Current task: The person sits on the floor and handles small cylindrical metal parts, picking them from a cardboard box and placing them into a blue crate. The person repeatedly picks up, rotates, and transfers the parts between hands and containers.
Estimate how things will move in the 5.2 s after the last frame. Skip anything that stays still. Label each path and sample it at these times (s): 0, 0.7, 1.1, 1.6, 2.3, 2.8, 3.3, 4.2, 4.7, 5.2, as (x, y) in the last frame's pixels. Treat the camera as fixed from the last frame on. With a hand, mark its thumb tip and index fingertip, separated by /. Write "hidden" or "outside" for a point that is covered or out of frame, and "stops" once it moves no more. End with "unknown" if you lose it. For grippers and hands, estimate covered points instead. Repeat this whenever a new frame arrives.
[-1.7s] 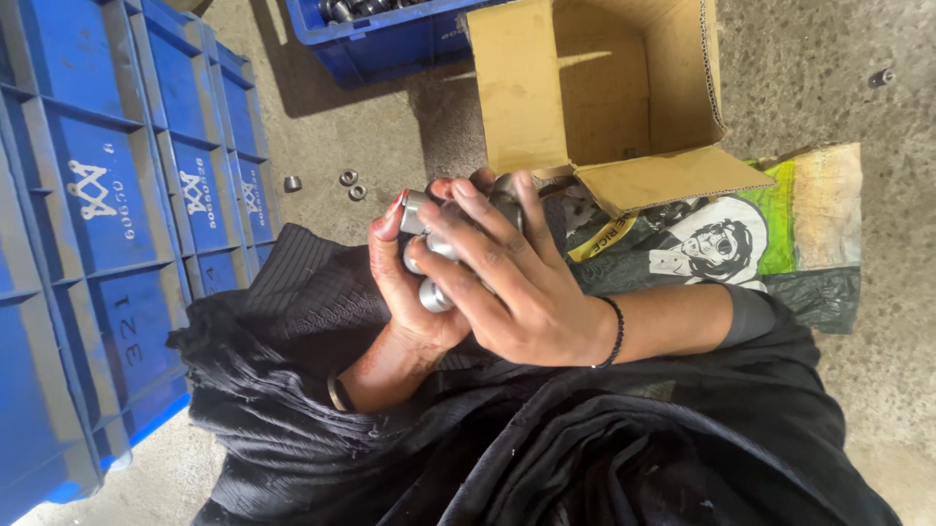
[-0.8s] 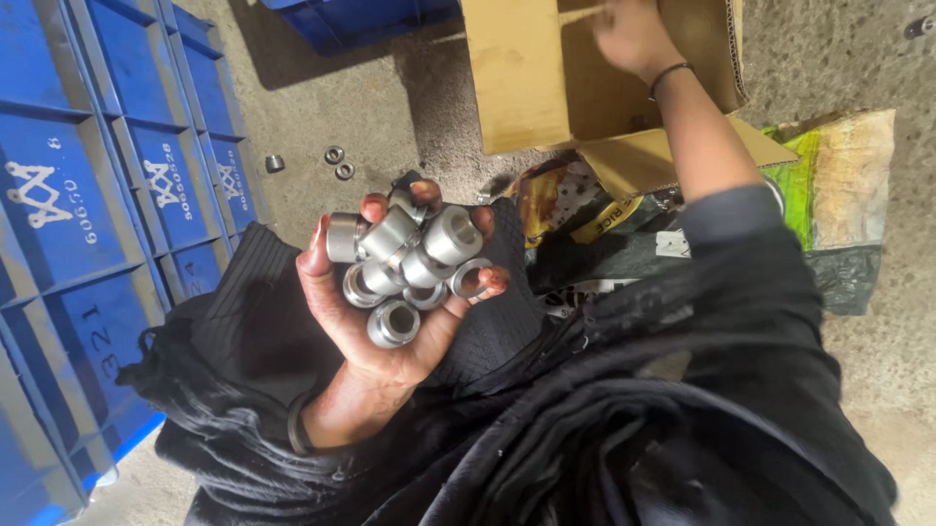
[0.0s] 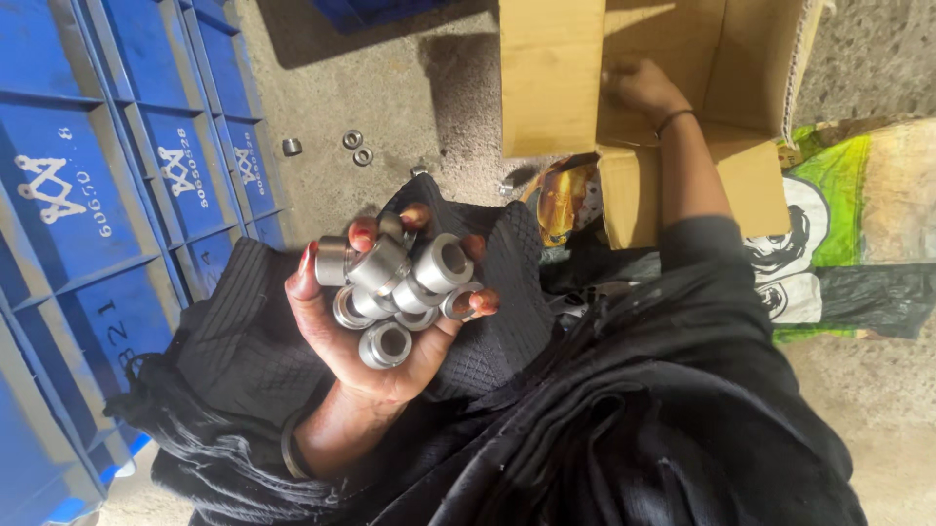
handful of cylindrical metal parts: (396, 283) (402, 339) (381, 390) (383, 406) (393, 404) (408, 407) (405, 347) (407, 369) (406, 484) outside
open cardboard box: (665, 88) (644, 114) (644, 114) (644, 114) (725, 78) outside outside outside stops
left hand: (301, 257)/(363, 263) (307, 306)/(375, 300) (283, 349)/(349, 347) (292, 372)/(354, 361) (299, 371)/(365, 354) (309, 365)/(377, 356) (305, 309)/(371, 300) (307, 332)/(377, 320) (296, 447)/(368, 446) (216, 522)/(282, 514)
right hand: (603, 76)/(598, 78) (475, 213)/(476, 215) (498, 217)/(488, 230) (584, 176)/(545, 203) (642, 140)/(628, 146) (835, 61)/(816, 50) outside outside (582, 170)/(568, 170) (578, 239)/(568, 207)

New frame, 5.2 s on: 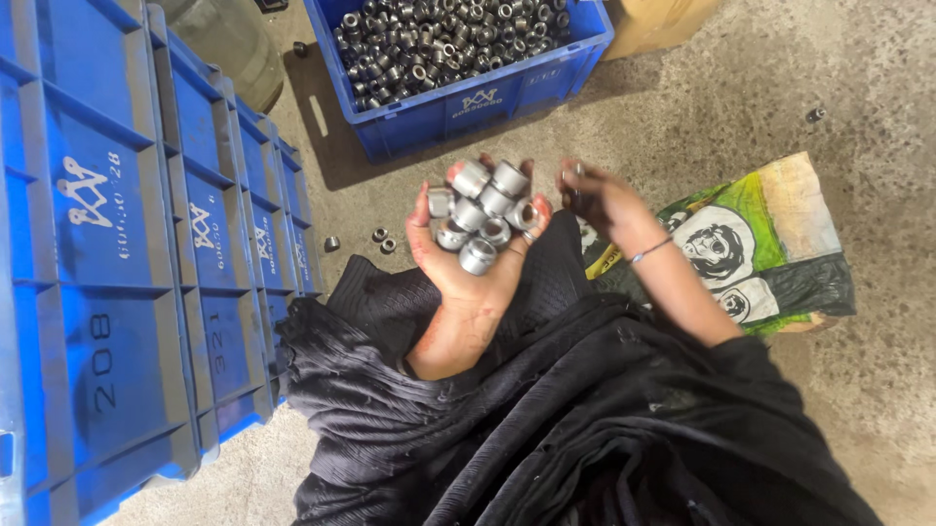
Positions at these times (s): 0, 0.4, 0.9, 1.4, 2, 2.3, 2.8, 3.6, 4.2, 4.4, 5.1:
handful of cylindrical metal parts: (483, 212) (443, 197) (428, 193) (417, 183) (418, 180) (422, 181) (423, 182) (425, 183) (424, 181) (421, 181) (412, 176)
steel bushing: hidden (507, 114) (520, 112) (534, 110) (532, 132) (536, 135) (531, 136) (524, 132) (510, 126) (508, 125) hidden
steel bushing: hidden (528, 163) hidden hidden hidden hidden hidden hidden (550, 155) (547, 150) (538, 129)
left hand: (420, 192)/(457, 173) (373, 182)/(424, 142) (358, 181)/(412, 139) (348, 173)/(394, 131) (351, 169)/(398, 130) (356, 171)/(402, 133) (356, 172)/(402, 134) (360, 174)/(411, 133) (357, 172)/(406, 131) (353, 171)/(402, 130) (347, 173)/(391, 131)
right hand: (573, 178)/(563, 170) (522, 117)/(502, 121) (497, 142)/(479, 145) (526, 133)/(519, 111) (517, 154)/(510, 127) (509, 153)/(512, 126) (511, 158)/(507, 132) (505, 151)/(503, 126) (510, 143)/(522, 130) (512, 137)/(531, 137) unknown

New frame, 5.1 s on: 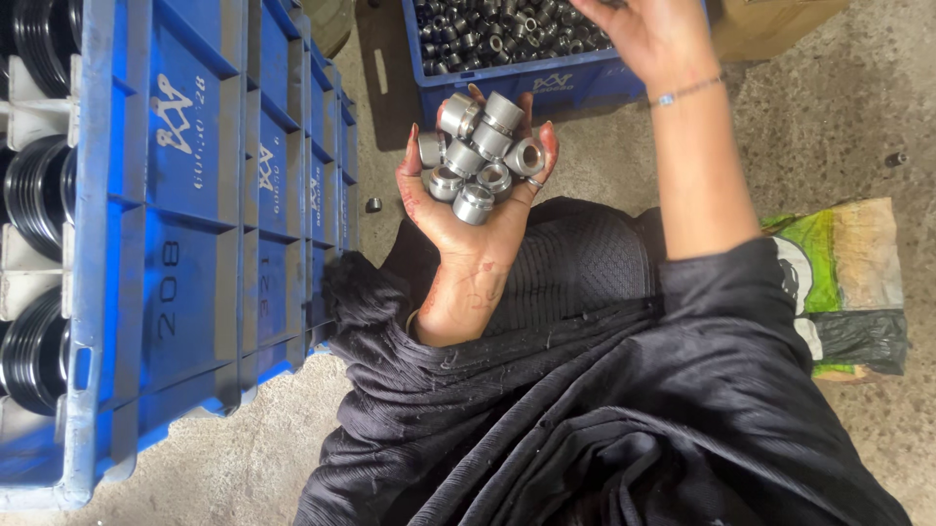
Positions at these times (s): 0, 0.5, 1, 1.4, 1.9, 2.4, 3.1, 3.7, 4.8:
handful of cylindrical metal parts: (478, 152) (483, 152) (480, 154) (483, 159) (485, 160) (488, 161) (491, 162) (495, 163) (525, 176)
steel bushing: (620, 123) (616, 106) (597, 108) (607, 106) (585, 106) (591, 100) (592, 98) hidden (626, 133)
steel bushing: hidden hidden hidden hidden hidden (516, 123) (521, 123) (526, 124) (567, 150)
left hand: (409, 138)/(466, 99) (406, 132)/(470, 87) (408, 134)/(470, 92) (415, 136)/(477, 100) (414, 139)/(478, 101) (416, 134)/(482, 99) (418, 134)/(460, 116) (423, 132)/(463, 120) (462, 148)/(513, 129)

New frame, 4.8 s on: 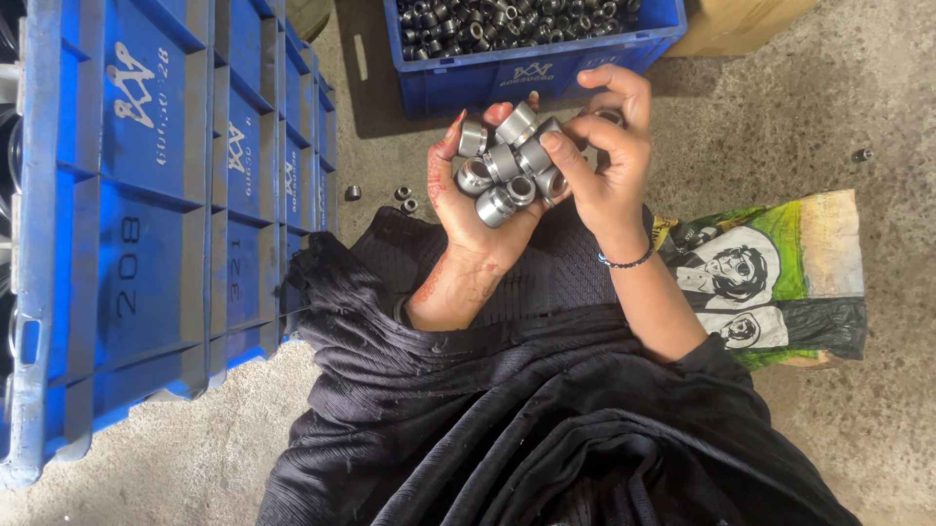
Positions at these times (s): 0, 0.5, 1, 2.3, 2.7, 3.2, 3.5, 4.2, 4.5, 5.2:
handful of cylindrical metal parts: (507, 162) (493, 156) (493, 156) (491, 156) (477, 147) (466, 147) (460, 146) (464, 149) (465, 147) (457, 142)
steel bushing: (550, 137) (559, 126) (568, 120) (595, 109) (588, 125) (581, 144) (595, 129) (596, 121) (606, 118) (581, 126)
steel bushing: hidden (539, 173) (543, 173) (541, 170) (529, 155) (525, 149) (546, 133) (552, 124) (564, 120) (541, 134)
left hand: (444, 132)/(496, 114) (430, 122)/(474, 105) (434, 123)/(479, 111) (429, 123)/(477, 113) (409, 118)/(456, 103) (404, 124)/(449, 102) (401, 127)/(448, 103) (404, 123)/(453, 97) (410, 122)/(455, 105) (396, 118)/(442, 96)
right hand: (541, 143)/(560, 137) (545, 151)/(558, 133) (547, 144)/(558, 127) (602, 112)/(611, 104) (591, 125)/(578, 140) (510, 172)/(532, 150) (529, 160)/(540, 140) (531, 148)/(542, 127) (539, 141)/(548, 120) (517, 158)/(525, 134)

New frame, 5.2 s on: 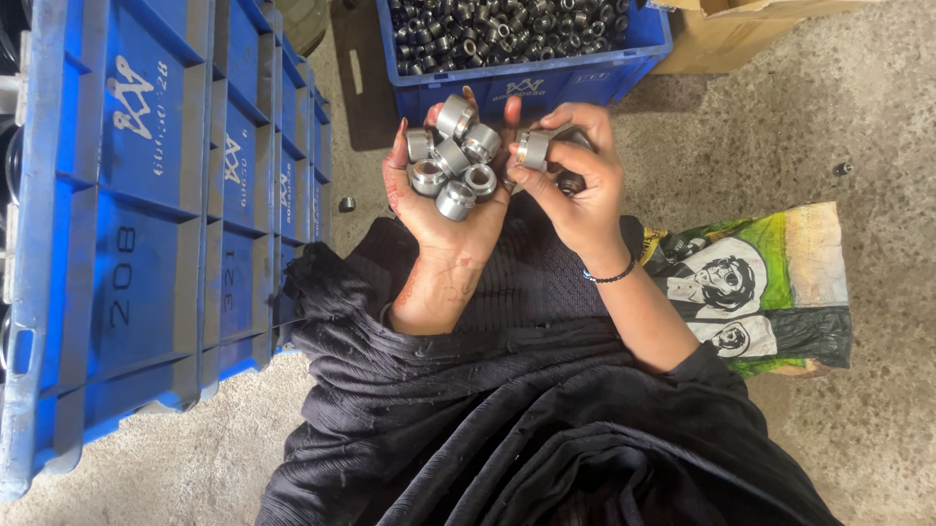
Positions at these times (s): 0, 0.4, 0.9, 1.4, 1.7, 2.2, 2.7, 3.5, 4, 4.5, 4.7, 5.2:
handful of cylindrical metal parts: (452, 156) (453, 159) (454, 160) (458, 161) (458, 159) (466, 156) (463, 147) (429, 144) (443, 145) (462, 150) stops
steel bushing: (573, 142) (579, 145) (597, 145) (590, 154) hidden hidden hidden hidden hidden hidden hidden hidden
steel bushing: (534, 149) (539, 152) (565, 143) (581, 125) (595, 112) hidden hidden hidden hidden hidden hidden hidden
steel bushing: hidden hidden hidden hidden hidden hidden (512, 136) (489, 143) (552, 108) (594, 104) (588, 106) (557, 140)
steel bushing: hidden hidden hidden hidden hidden hidden hidden (423, 102) (441, 104) (463, 109) stops
left hand: (393, 133)/(437, 112) (395, 136)/(442, 114) (400, 132)/(442, 123) (405, 134)/(443, 120) (406, 133)/(447, 120) (410, 128)/(454, 122) (406, 120)/(447, 108) (366, 125)/(416, 86) (385, 122)/(423, 103) (406, 124)/(445, 100) (411, 124)/(448, 99) (414, 121)/(454, 94)
right hand: (511, 172)/(519, 149) (515, 175)/(524, 151) (574, 153)/(595, 124) (609, 117)/(583, 108) (619, 90)/(601, 90) outside outside (484, 154)/(482, 155) (555, 117)/(534, 106) (566, 126)/(573, 92) (566, 126)/(564, 96) (567, 122)/(577, 116)

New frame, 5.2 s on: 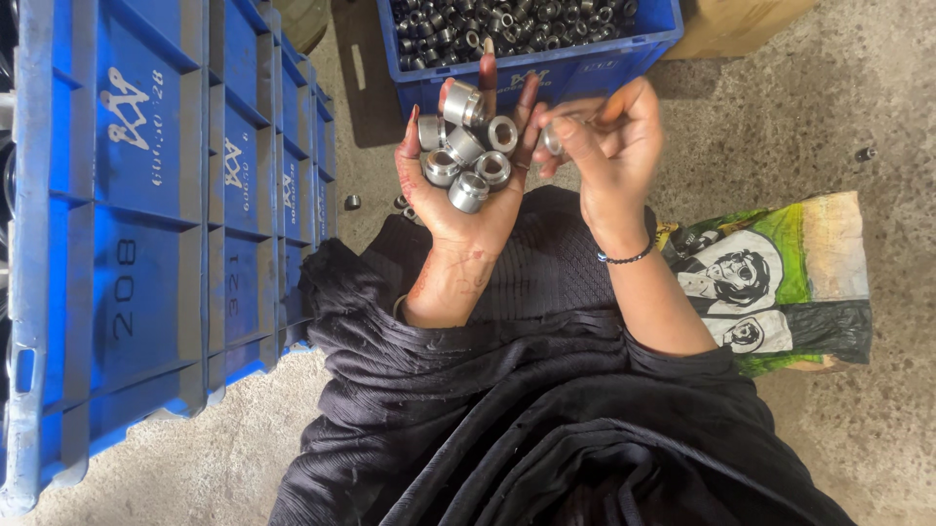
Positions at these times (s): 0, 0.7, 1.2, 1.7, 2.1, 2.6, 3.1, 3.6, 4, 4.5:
handful of cylindrical metal parts: (465, 148) (485, 165) (475, 164) (477, 160) (474, 155) (469, 155) (463, 153) (454, 151) stops
steel bushing: (557, 136) (565, 167) (579, 157) (593, 147) (583, 144) (578, 141) (591, 153) (559, 185) (557, 170) (575, 150)
steel bushing: (462, 104) (520, 133) (516, 143) (561, 118) (552, 116) (548, 118) (576, 124) (557, 146) (556, 139) (584, 115)
steel bushing: hidden hidden (502, 179) (502, 176) (500, 175) (497, 173) (492, 171) (491, 167) (503, 164) (532, 123)
left hand: (410, 119)/(450, 90) (438, 133)/(477, 124) (423, 135)/(462, 123) (424, 131)/(468, 117) (419, 124)/(463, 108) (413, 122)/(456, 103) (406, 119)/(446, 98) (392, 123)/(432, 103) (389, 126)/(432, 109) (398, 131)/(437, 119)
right hand: (568, 117)/(578, 110) (505, 148)/(537, 114) (520, 160)/(517, 150) (550, 129)/(537, 118) (528, 138)/(531, 115) (521, 144)/(531, 118) (591, 108)/(592, 111) (494, 195)/(510, 168) (502, 174)/(512, 167) (517, 147)/(523, 123)

